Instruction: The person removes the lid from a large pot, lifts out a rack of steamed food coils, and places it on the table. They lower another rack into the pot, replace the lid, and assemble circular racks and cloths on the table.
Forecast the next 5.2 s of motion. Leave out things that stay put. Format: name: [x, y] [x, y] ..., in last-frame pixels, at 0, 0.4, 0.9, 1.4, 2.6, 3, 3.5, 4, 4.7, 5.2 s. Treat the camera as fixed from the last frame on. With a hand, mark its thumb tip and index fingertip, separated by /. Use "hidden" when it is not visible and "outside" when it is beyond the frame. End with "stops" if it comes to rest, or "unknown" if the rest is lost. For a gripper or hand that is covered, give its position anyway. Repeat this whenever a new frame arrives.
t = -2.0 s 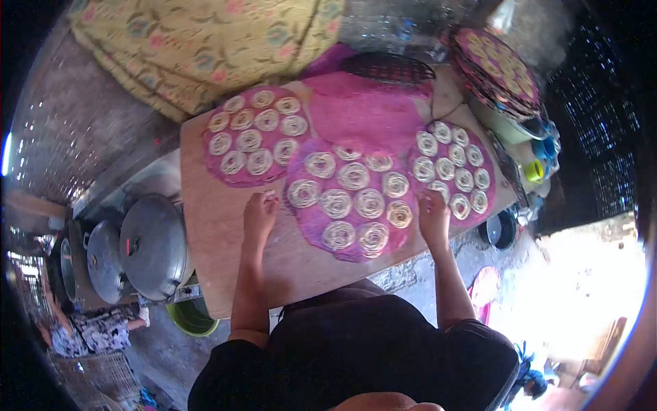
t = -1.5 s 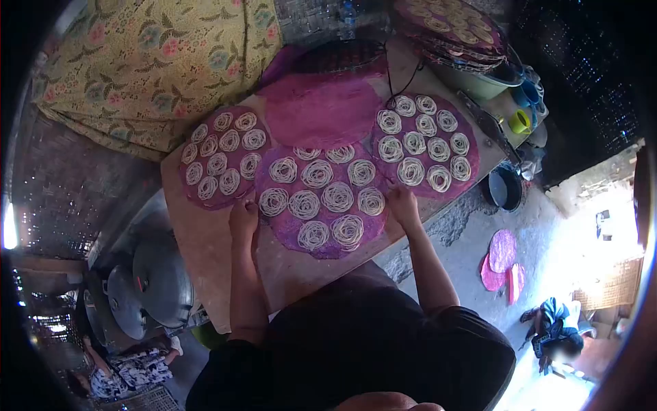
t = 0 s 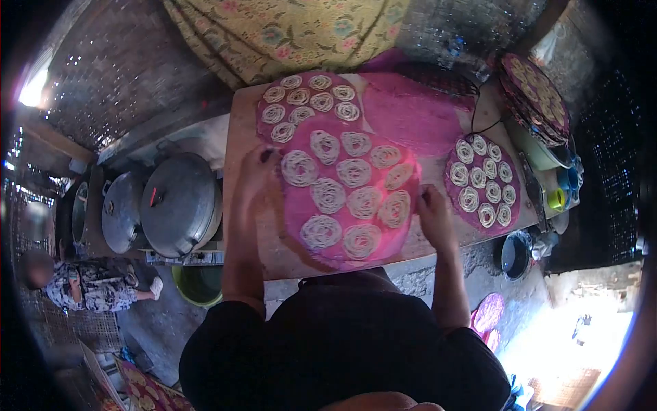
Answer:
round pink cloth with dough coils: [347, 193] [282, 206] stops
small green plastic cup: hidden hidden hidden [92, 281] [112, 270] [291, 169] [389, 172] [385, 176] stops
left hand: [277, 153]/[277, 151] [216, 200]/[216, 198] [137, 259]/[140, 255] [108, 292]/[113, 293] [113, 263]/[110, 272] [291, 186]/[284, 175] [395, 189]/[399, 176] [454, 187]/[447, 175] [452, 161]/[441, 163] [448, 173]/[441, 165]
right hand: [417, 197]/[417, 197] [343, 207]/[345, 205] [363, 211]/[363, 205] [361, 209]/[362, 204] [366, 208]/[366, 212] [373, 213]/[375, 213] [456, 244]/[456, 242] [526, 209]/[527, 207] [518, 204]/[516, 208] [523, 196]/[524, 195]

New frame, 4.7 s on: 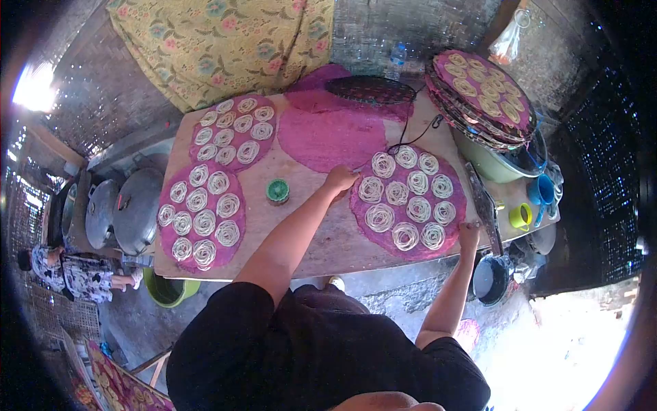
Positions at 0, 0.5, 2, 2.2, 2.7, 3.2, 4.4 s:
large metal pot lid with red handle: [138, 211] [138, 211] [115, 191] [113, 169] [133, 166] [80, 229] [102, 299]
small green plastic cup: [277, 191] [277, 191] [276, 192] [283, 194] [276, 218] [127, 178] [122, 238]
left hand: [360, 175]/[352, 178] [327, 187]/[323, 179] [94, 173]/[95, 177] [85, 150]/[86, 158] [103, 121]/[108, 121] [51, 230]/[52, 231] [79, 298]/[85, 305]
right hand: [463, 223]/[462, 229] [458, 214]/[462, 212] [284, 190]/[281, 193] [289, 197]/[287, 196] [284, 217]/[284, 212] [133, 172]/[133, 168] [132, 234]/[131, 230]

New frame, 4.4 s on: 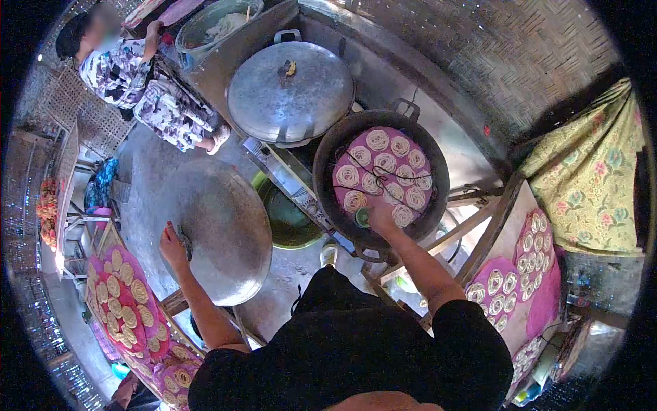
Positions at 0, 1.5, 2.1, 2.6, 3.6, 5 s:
large metal pot lid with red handle: [214, 232] [217, 231] [217, 241] [222, 232] [226, 232] [259, 246]
small green plastic cup: [363, 217] [379, 154] [371, 133] [429, 165] stops
left hand: [168, 222]/[174, 236] [173, 222]/[178, 237] [173, 232]/[179, 247] [177, 226]/[185, 241] [181, 222]/[188, 237] [202, 241]/[194, 221]
right hand: [367, 211]/[367, 200] [383, 154]/[389, 153] [375, 136]/[379, 136] [433, 170]/[436, 172] [300, 183]/[301, 181] [548, 313]/[547, 310]

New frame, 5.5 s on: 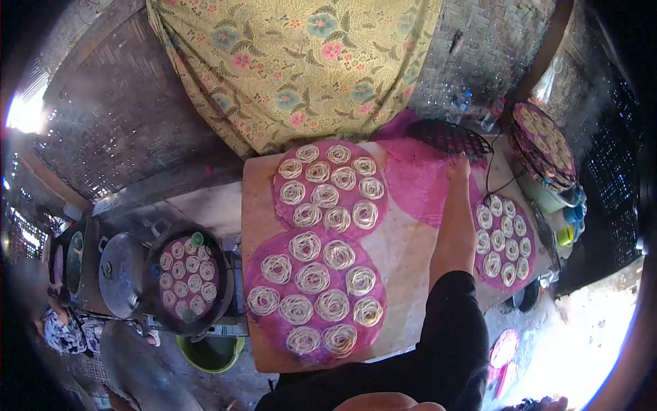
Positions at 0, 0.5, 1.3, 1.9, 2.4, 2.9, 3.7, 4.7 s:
large metal pot lid with red handle: [144, 375] [161, 383] [165, 389] [169, 400] [165, 392] [143, 354] [181, 270] [454, 163]
round black lattice rack: [450, 137] [440, 135] [176, 255] [204, 267] [185, 281] stops
left hand: [184, 322]/[173, 307] [158, 350]/[149, 339] [126, 395]/[135, 400] [130, 402]/[140, 408] [128, 396]/[136, 401] [101, 366]/[110, 373] [96, 273]/[107, 291] [477, 129]/[464, 127]
right hand: [462, 153]/[457, 152] [463, 162]/[459, 160] [202, 270]/[201, 266] [228, 288]/[228, 283] [191, 292]/[192, 290] [287, 296]/[287, 285] [408, 316]/[410, 313] [448, 298]/[448, 300]

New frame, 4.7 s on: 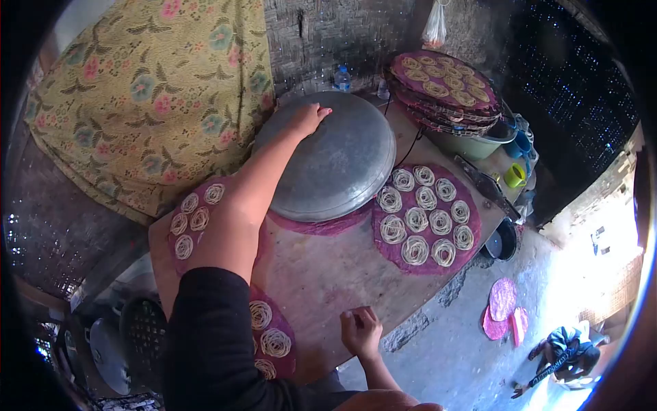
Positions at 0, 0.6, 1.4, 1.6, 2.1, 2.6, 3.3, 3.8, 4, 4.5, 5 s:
large metal pot lid with red handle: [326, 156] [319, 159] [309, 158] stops
round pink cloth with dough coils: [267, 337] [267, 337] [267, 337] [267, 337] [215, 351] [211, 351] [221, 341] [125, 361] [129, 355] [138, 352] [148, 350]
left hand: [331, 110]/[318, 114] [335, 117]/[326, 116] [165, 342]/[161, 335] [171, 350]/[169, 344] [175, 355]/[176, 354] [167, 356]/[169, 354] [173, 354]/[176, 355] [110, 371]/[111, 369] [117, 372]/[119, 372] [125, 371]/[125, 372] [149, 396]/[156, 389]
right hand: [349, 315]/[351, 316] [342, 313]/[346, 315] [285, 330]/[287, 324] [274, 324]/[280, 319] [276, 317]/[277, 323] [259, 310]/[264, 311] [268, 311]/[273, 311] [130, 335]/[136, 332] [138, 325]/[141, 323] [144, 325]/[145, 324] [187, 307]/[192, 315]

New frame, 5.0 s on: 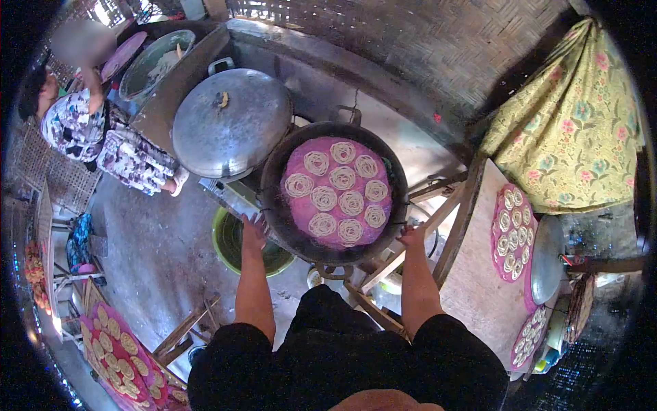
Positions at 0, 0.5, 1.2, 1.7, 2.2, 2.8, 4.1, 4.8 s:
large metal pot lid with red handle: [547, 260] [547, 260] [547, 260] [543, 258] [563, 276] [435, 221] [333, 194] [339, 194]
left hand: [237, 215]/[252, 213] [325, 216]/[322, 204] [344, 287]/[341, 277] [384, 319]/[380, 312] [451, 312]/[453, 300] [370, 304]/[361, 281] [301, 255]/[280, 244] [319, 267]/[300, 250]
right hand: [422, 221]/[407, 223] [349, 235]/[353, 214] [570, 267]/[564, 264] [570, 256]/[568, 254] [594, 264]/[592, 260] [504, 213]/[498, 209] [353, 171]/[349, 169] [461, 265]/[452, 258]

